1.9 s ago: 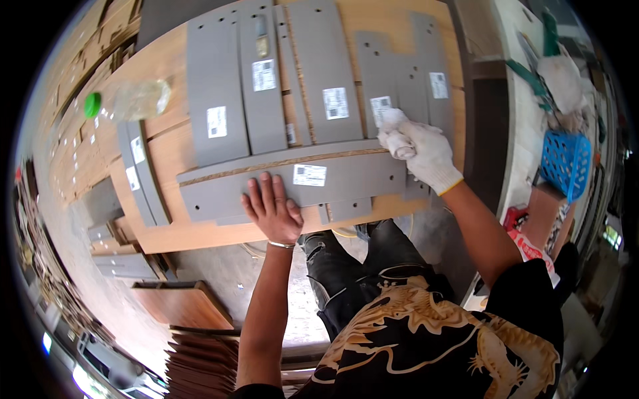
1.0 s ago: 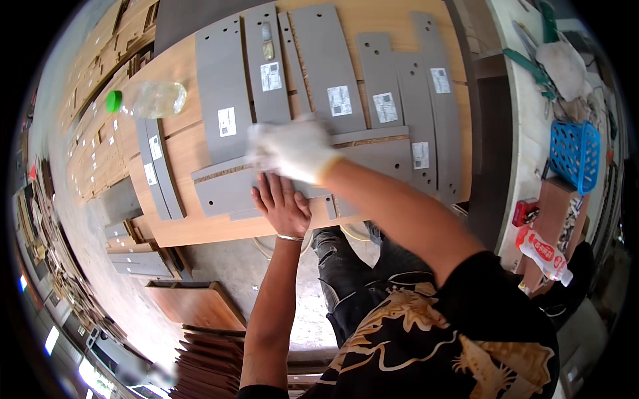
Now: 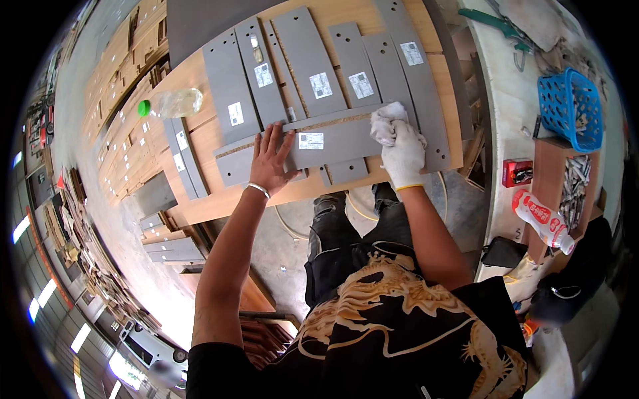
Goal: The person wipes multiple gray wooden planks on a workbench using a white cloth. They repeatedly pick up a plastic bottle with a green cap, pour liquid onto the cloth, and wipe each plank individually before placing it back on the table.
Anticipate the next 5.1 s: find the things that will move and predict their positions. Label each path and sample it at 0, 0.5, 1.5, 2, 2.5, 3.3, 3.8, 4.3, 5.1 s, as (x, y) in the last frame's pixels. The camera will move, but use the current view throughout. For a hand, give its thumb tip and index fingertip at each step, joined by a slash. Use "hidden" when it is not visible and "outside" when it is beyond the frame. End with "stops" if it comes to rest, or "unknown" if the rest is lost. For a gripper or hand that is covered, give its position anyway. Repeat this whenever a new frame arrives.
white cloth: (387, 122) (381, 202) (400, 246) (420, 239) (381, 174) (394, 115) (364, 108) (393, 120) (299, 121)
grooved gray plank: (308, 143) (287, 153) (283, 182) (279, 141) (286, 141) (310, 129) (304, 130) (291, 127) (302, 124)
left hand: (297, 174)/(293, 130) (298, 172)/(295, 129) (306, 180)/(312, 153) (293, 115)/(298, 105) (275, 131)/(264, 110) (275, 138)/(265, 116) stops
right hand: (392, 140)/(393, 133) (379, 203)/(382, 191) (399, 241)/(403, 228) (429, 248)/(431, 234) (378, 178)/(391, 168) (355, 125)/(368, 112) (339, 118)/(348, 103) (368, 123)/(391, 104) (296, 140)/(291, 125)

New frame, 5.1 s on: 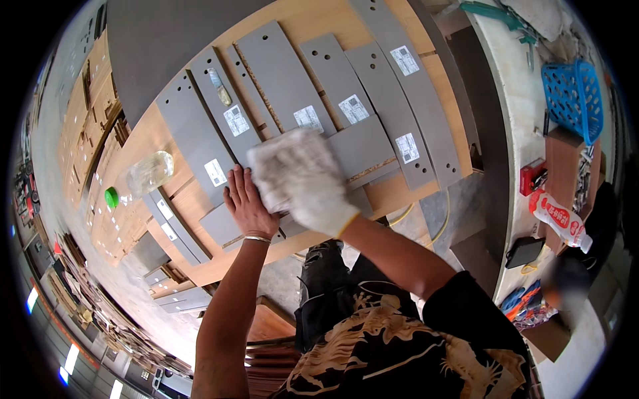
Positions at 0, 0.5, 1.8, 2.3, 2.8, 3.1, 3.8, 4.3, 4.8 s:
white cloth: (290, 165) (374, 133) (348, 156) (282, 166) (235, 187) (350, 159) (334, 159) (299, 196) (363, 160)
grooved gray plank: (300, 182) hidden (249, 222) (249, 222) (249, 222) (249, 222) (278, 200) (308, 198) (292, 213)
clear plastic bottle with green cap: (143, 177) (143, 177) (139, 166) (176, 198) (157, 196) (150, 183) (154, 179) stops
right hand: (292, 188)/(282, 172) (355, 158)/(360, 131) (396, 148)/(362, 132) (311, 149)/(285, 143) (261, 158)/(237, 159) (383, 154)/(351, 148) (318, 166)/(314, 147) (297, 221)/(288, 198) (335, 181)/(337, 153)

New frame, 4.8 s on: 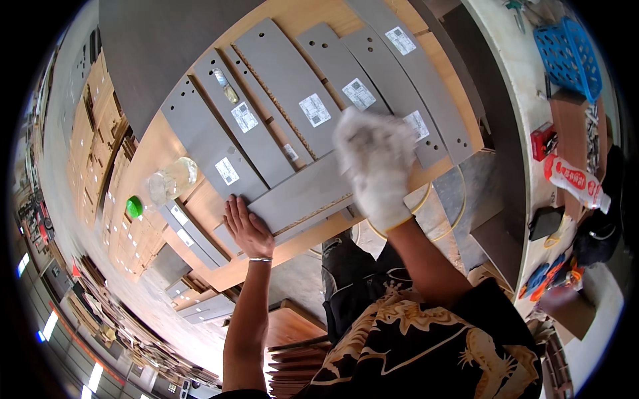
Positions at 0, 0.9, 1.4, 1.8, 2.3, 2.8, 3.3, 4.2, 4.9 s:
white cloth: (373, 143) (392, 126) (313, 194) (348, 200) (400, 173) (314, 175) (274, 190) (249, 202) (250, 206)
grooved gray plank: (308, 198) (324, 206) (351, 183) (331, 193) (328, 194) (302, 204) (289, 214) (309, 178) (330, 151)
left hand: (252, 214)/(238, 197) (251, 205)/(238, 189) (250, 207)/(237, 192) (249, 209)/(236, 193) (253, 208)/(239, 192) (257, 207)/(244, 190) (255, 214)/(235, 196) (394, 174)/(383, 149) (393, 147)/(387, 132)
right hand: (348, 166)/(347, 138) (364, 135)/(376, 118) (320, 200)/(324, 181) (333, 212)/(344, 185) (369, 187)/(381, 173) (300, 192)/(295, 172) (275, 219)/(266, 205) (268, 221)/(243, 210) (270, 220)/(245, 214)

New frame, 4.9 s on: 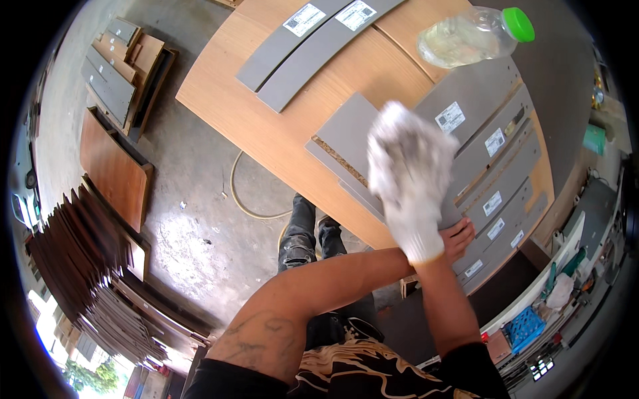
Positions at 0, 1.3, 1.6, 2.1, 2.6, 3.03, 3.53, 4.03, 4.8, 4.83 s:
white cloth: (409, 150) (348, 113) (363, 96) (358, 106) (356, 110) (346, 154) (352, 130) (362, 107) (344, 156) (349, 171)
grooved gray plank: (404, 185) (404, 180) (410, 182) (403, 186) (399, 189) (400, 192) (406, 194) (421, 187) (415, 192) (414, 191)
right hand: (389, 178)/(389, 139) (324, 133)/(327, 105) (337, 120)/(341, 85) (322, 149)/(315, 112) (329, 138)/(330, 105) (328, 199)/(322, 166) (330, 157)/(330, 123) (354, 144)/(350, 113) (336, 195)/(327, 161) (347, 208)/(338, 175)

